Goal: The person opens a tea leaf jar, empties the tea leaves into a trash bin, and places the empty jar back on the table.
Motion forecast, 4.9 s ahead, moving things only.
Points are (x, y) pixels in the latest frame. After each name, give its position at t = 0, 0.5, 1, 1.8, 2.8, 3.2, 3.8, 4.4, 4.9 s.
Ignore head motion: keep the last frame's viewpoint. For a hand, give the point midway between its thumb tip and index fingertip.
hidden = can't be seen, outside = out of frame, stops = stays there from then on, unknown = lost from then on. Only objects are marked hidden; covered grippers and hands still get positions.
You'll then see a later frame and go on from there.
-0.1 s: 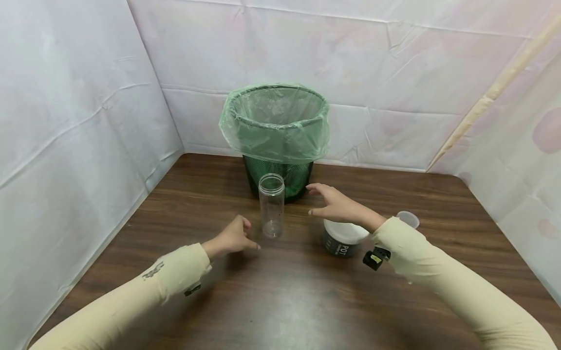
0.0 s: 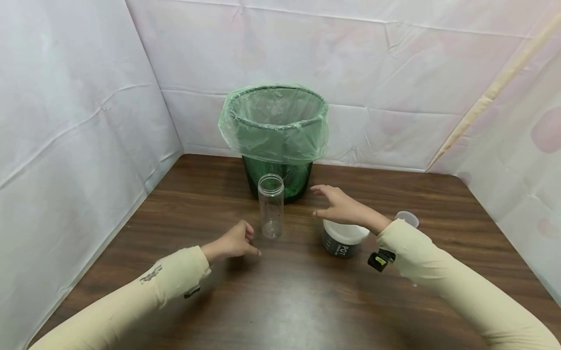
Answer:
wide jar with black label: (342, 240) (342, 240) (337, 241) (335, 234) (330, 233) (326, 235) (323, 237) (321, 232) (323, 232)
white round jar lid: (346, 227) (346, 227) (335, 222) (337, 214) (332, 211) (328, 215) (322, 215) (314, 209) (321, 210)
left hand: (254, 246) (300, 250) (333, 237) (338, 227) (334, 223) (332, 228) (331, 226) stops
right hand: (312, 201) (326, 214) (325, 220) (323, 212) (319, 207) (317, 212) stops

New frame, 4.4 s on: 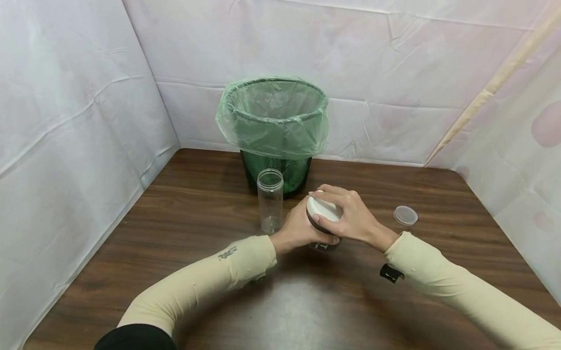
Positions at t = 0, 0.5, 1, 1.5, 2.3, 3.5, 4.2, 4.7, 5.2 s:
wide jar with black label: (323, 228) (325, 229) (324, 234) (317, 228) (319, 235) (316, 240) stops
white round jar lid: (326, 210) (328, 212) (329, 217) (325, 215) (329, 226) (326, 233) stops
left hand: (331, 216) (333, 218) (333, 224) (328, 220) (325, 229) (322, 235) stops
right hand: (311, 207) (314, 210) (315, 216) (315, 208) (318, 237) (320, 243) (316, 221) (320, 237) (315, 216)

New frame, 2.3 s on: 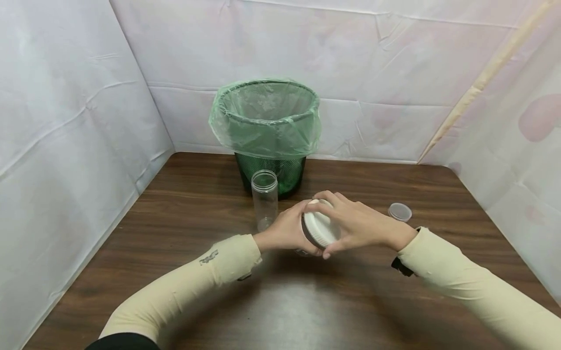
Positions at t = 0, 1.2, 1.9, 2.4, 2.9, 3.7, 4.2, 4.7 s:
right hand: (312, 236) (315, 242) (310, 220) (314, 236) (309, 215) (305, 222) (310, 231) (311, 214)

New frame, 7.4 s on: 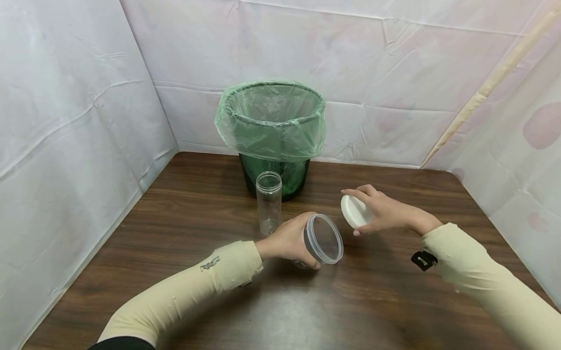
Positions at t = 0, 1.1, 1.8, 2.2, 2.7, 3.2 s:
wide jar with black label: (318, 241) (318, 241) (318, 241) (320, 240) (324, 222) (325, 182)
white round jar lid: (358, 213) (367, 209) stops
left hand: (321, 244) (319, 243) (321, 244) (323, 243) (326, 223) (327, 180)
right hand: (348, 214) (356, 209) (359, 212) (359, 212) (356, 191) (356, 158)

